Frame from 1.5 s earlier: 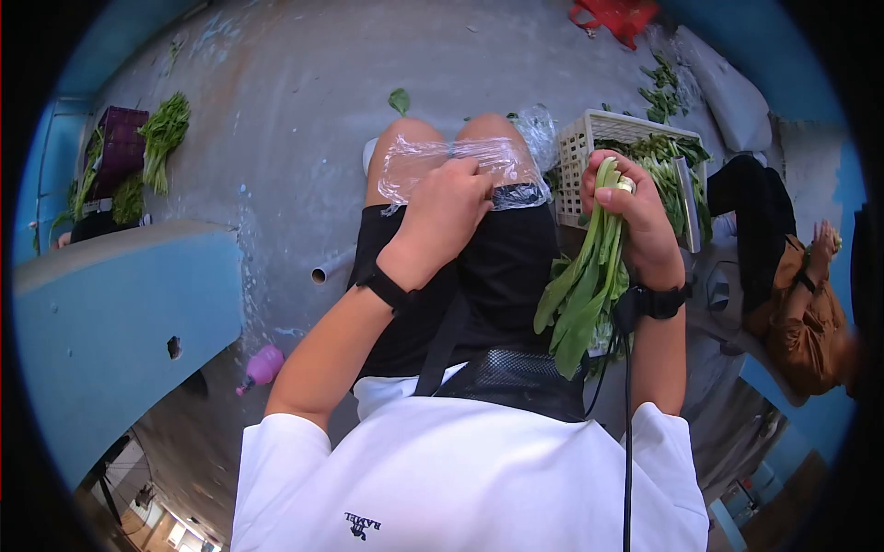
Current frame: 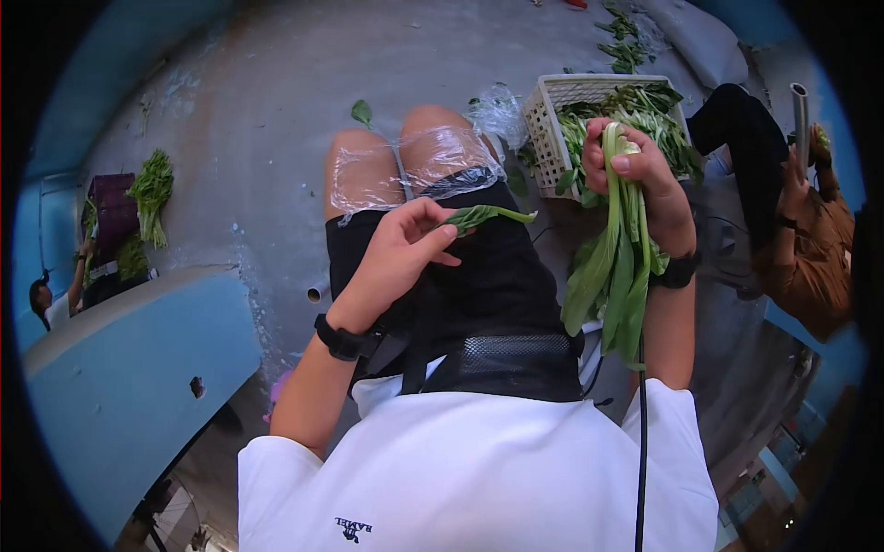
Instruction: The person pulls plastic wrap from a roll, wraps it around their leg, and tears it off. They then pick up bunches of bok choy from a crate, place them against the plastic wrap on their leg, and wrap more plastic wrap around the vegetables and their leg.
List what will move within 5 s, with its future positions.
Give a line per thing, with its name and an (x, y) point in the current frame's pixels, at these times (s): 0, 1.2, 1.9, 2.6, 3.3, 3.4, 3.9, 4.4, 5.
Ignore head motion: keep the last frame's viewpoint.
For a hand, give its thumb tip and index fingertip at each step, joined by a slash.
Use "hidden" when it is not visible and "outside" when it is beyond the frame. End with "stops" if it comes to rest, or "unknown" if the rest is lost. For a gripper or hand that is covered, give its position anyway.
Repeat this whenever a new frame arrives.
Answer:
bunch of bok choy: (620, 237) (493, 259) (436, 215) (453, 206) (442, 210) (441, 210) (437, 211) stops
sheet of clear plastic wrap: (412, 172) (412, 172) (384, 177) (383, 174) (371, 176) stops
left hand: (457, 231)/(453, 227) (467, 232)/(476, 212) (341, 175)/(323, 181) (339, 171)/(337, 184) (336, 166)/(333, 177) (334, 166)/(332, 176) (336, 178)/(321, 187) (380, 193)/(363, 176) (380, 179)/(366, 175)
right hand: (619, 163)/(587, 133) (488, 204)/(494, 169) (407, 167)/(405, 147) (431, 156)/(419, 129) (416, 171)/(408, 137) (412, 165)/(412, 118) (470, 130)/(475, 129) (445, 161)/(441, 144) (448, 164)/(455, 151)

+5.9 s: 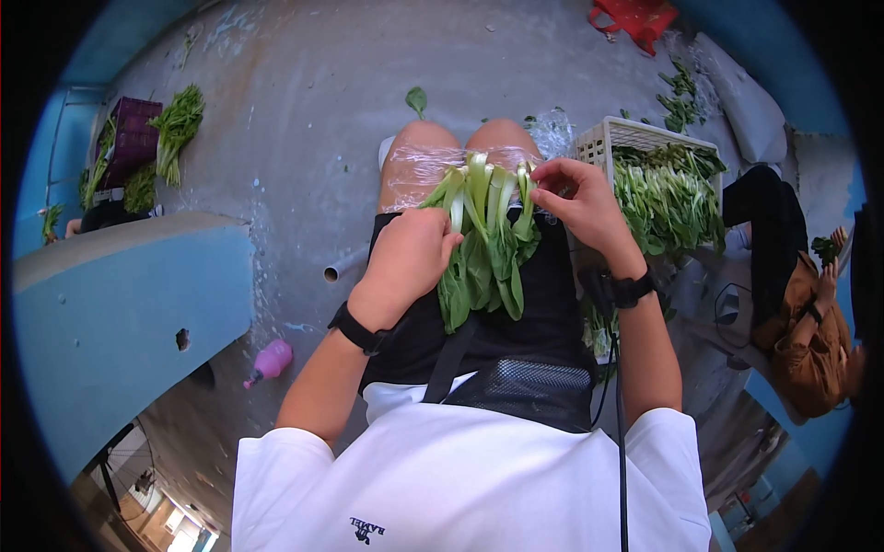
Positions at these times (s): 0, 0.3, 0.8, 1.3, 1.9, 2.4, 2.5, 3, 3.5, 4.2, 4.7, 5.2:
sheet of clear plastic wrap: (459, 177) (459, 177) (459, 177) (459, 177) (479, 172) (480, 166) (483, 169) (483, 168) (483, 169) (477, 165) (477, 169) (484, 171)
left hand: (459, 238)/(439, 238) (477, 234)/(446, 242) (471, 235)/(460, 241) (474, 239)/(451, 240) (408, 140)/(397, 156) (514, 222)/(505, 210) (515, 222)/(505, 213) (526, 224)/(509, 221) (527, 232)/(515, 221) (522, 214)/(504, 219) (507, 206)/(482, 208) (420, 166)/(403, 171)
right hand: (534, 192)/(535, 180) (547, 184)/(549, 176) (529, 210)/(545, 219) (540, 189)/(559, 203) (557, 163)/(561, 173) (561, 166)/(567, 176) (562, 169)/(569, 177) (570, 159)/(577, 166) (568, 160)/(573, 168) (559, 166)/(565, 175) (563, 164)/(569, 173) (570, 161)/(575, 169)

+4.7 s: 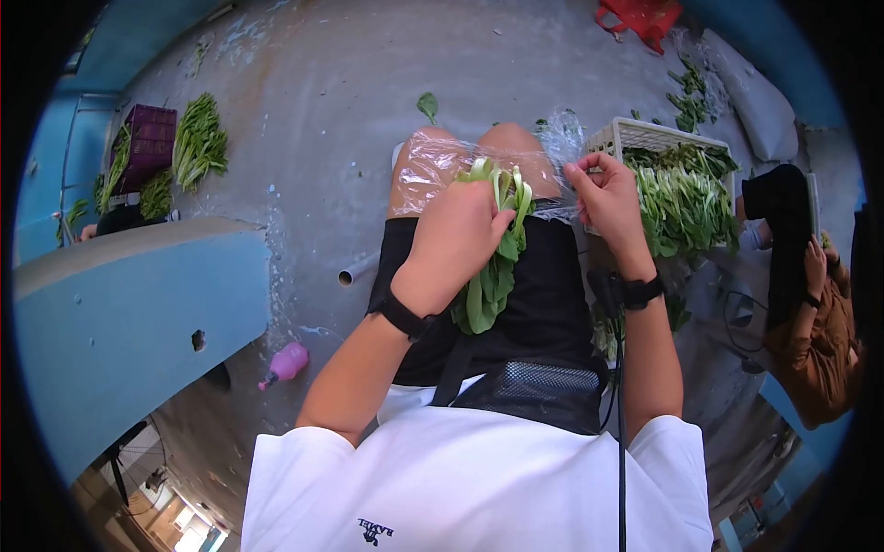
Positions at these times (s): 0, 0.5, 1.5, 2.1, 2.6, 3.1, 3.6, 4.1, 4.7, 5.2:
sheet of clear plastic wrap: (481, 172) (488, 175) (493, 175) (445, 175) (416, 171) (415, 172) (417, 174) (427, 171) (452, 188) (475, 171)
left hand: (512, 209)/(487, 211) (427, 171)/(412, 176) (436, 169)/(427, 177) (393, 182)/(393, 190) (444, 207)/(436, 201) (435, 200)/(431, 203) (441, 204)/(429, 212) (455, 212)/(436, 207) (436, 182)/(423, 191) (512, 211)/(500, 190)
right hand: (568, 166)/(575, 175) (576, 162)/(581, 170) (561, 149)/(566, 154) (493, 160)/(497, 142) (458, 161)/(458, 143) (452, 177)/(441, 154) (455, 193)/(446, 181) (465, 205)/(456, 190) (470, 196)/(462, 173) (482, 158)/(490, 157)

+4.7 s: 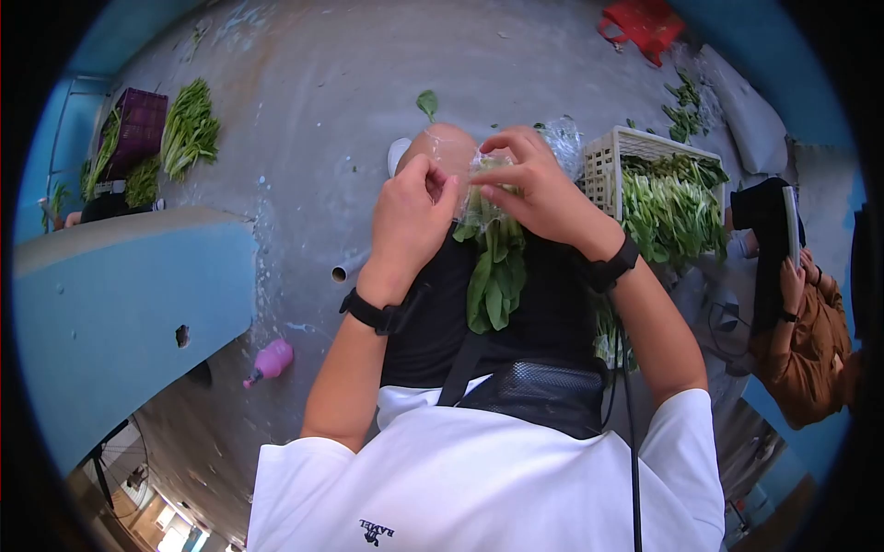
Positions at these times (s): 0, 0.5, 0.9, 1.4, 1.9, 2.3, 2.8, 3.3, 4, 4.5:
bunch of bok choy: (497, 243) (501, 241) (500, 242) (495, 238) (486, 236) (465, 232) (478, 235) (485, 233) (481, 229) (476, 227)
sheet of clear plastic wrap: (472, 185) (495, 170) (497, 169) (508, 166) (500, 183) (495, 184) (510, 191) (517, 197) (519, 193) (517, 187)
left hand: (455, 178)/(440, 187) (528, 211)/(519, 190) (521, 218)/(517, 187) (510, 225)/(513, 184) (501, 214)/(473, 170) (493, 215)/(485, 172) (524, 239)/(473, 182) (507, 241)/(479, 180) (500, 225)/(488, 227) (515, 228)/(496, 206)
right hand: (489, 194)/(482, 171) (504, 158)/(508, 157) (498, 160)/(503, 137) (527, 137)/(510, 136) (519, 171)/(508, 156) (493, 133)/(502, 138) (507, 127)/(503, 138) (502, 177)/(499, 150) (498, 160)/(506, 142) (499, 157)/(500, 133)

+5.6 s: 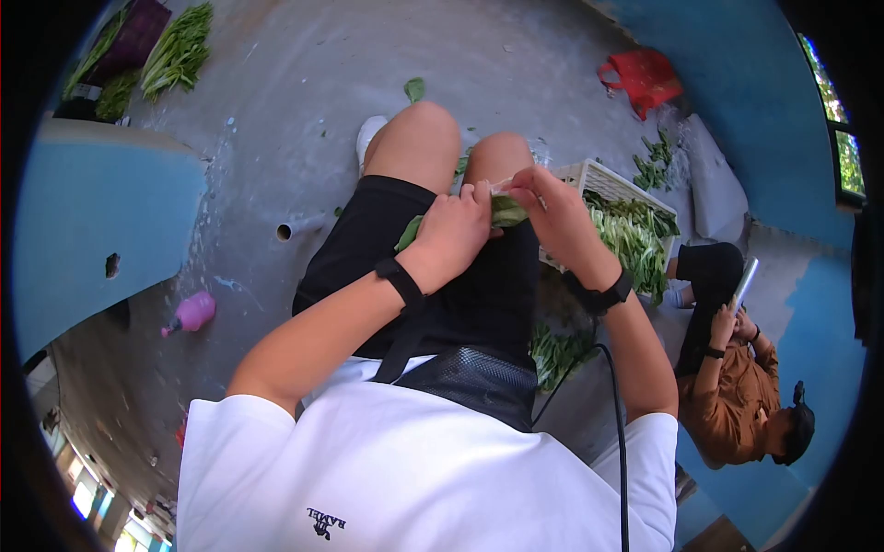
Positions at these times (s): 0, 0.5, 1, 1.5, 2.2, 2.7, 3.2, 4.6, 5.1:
bunch of bok choy: (470, 217) (470, 211) (480, 211) (468, 212) (469, 211) (486, 228) (490, 239) (477, 195) (472, 198)
sheet of clear plastic wrap: (504, 200) (513, 208) (527, 207) (512, 218) (522, 211) (532, 221) (533, 228) (526, 201) (513, 202)
left hand: (480, 214)/(476, 194) (484, 224)/(480, 192) (481, 217)/(480, 201) (479, 228)/(476, 217) (468, 227)/(463, 201) (506, 243)/(476, 245) (505, 258)/(469, 251) (472, 208)/(480, 195) (481, 219)/(469, 209)
right hand: (517, 192)/(516, 186) (519, 231)/(519, 221) (547, 162)/(546, 165) (510, 271)/(505, 259) (515, 243)/(518, 238) (540, 183)/(540, 175) (531, 175)/(534, 176) (528, 189)/(528, 184) (525, 207)/(520, 197)

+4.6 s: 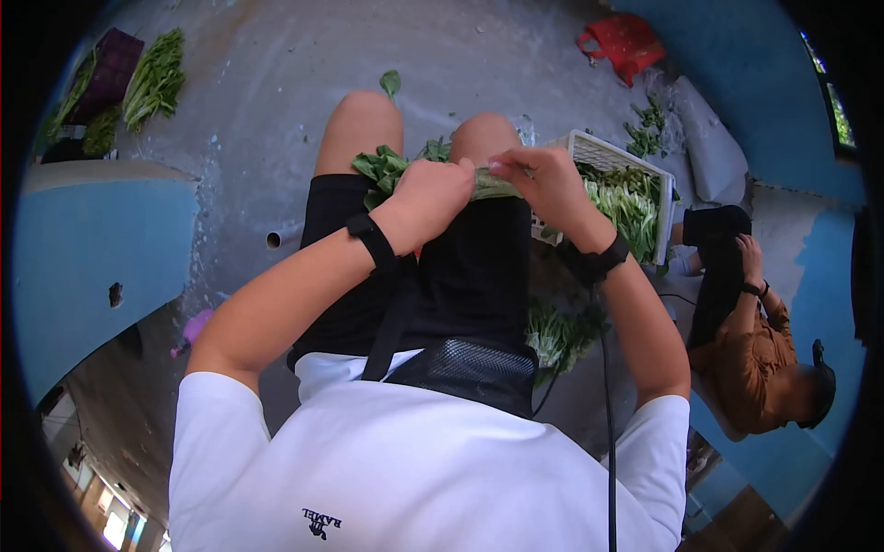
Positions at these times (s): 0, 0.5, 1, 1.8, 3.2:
bunch of bok choy: (449, 179) (444, 183) (446, 182) (454, 191) (456, 208)
sheet of clear plastic wrap: (499, 179) (482, 182) (498, 181) (507, 184) (492, 207)
left hand: (448, 193)/(454, 179) (460, 203)/(447, 194) (454, 198)/(445, 187) (462, 208)/(456, 193) (460, 232)/(440, 223)
right hand: (499, 166)/(499, 161) (496, 185)/(489, 176) (498, 216)/(492, 202) (516, 150)/(514, 149) (497, 199)/(493, 186)

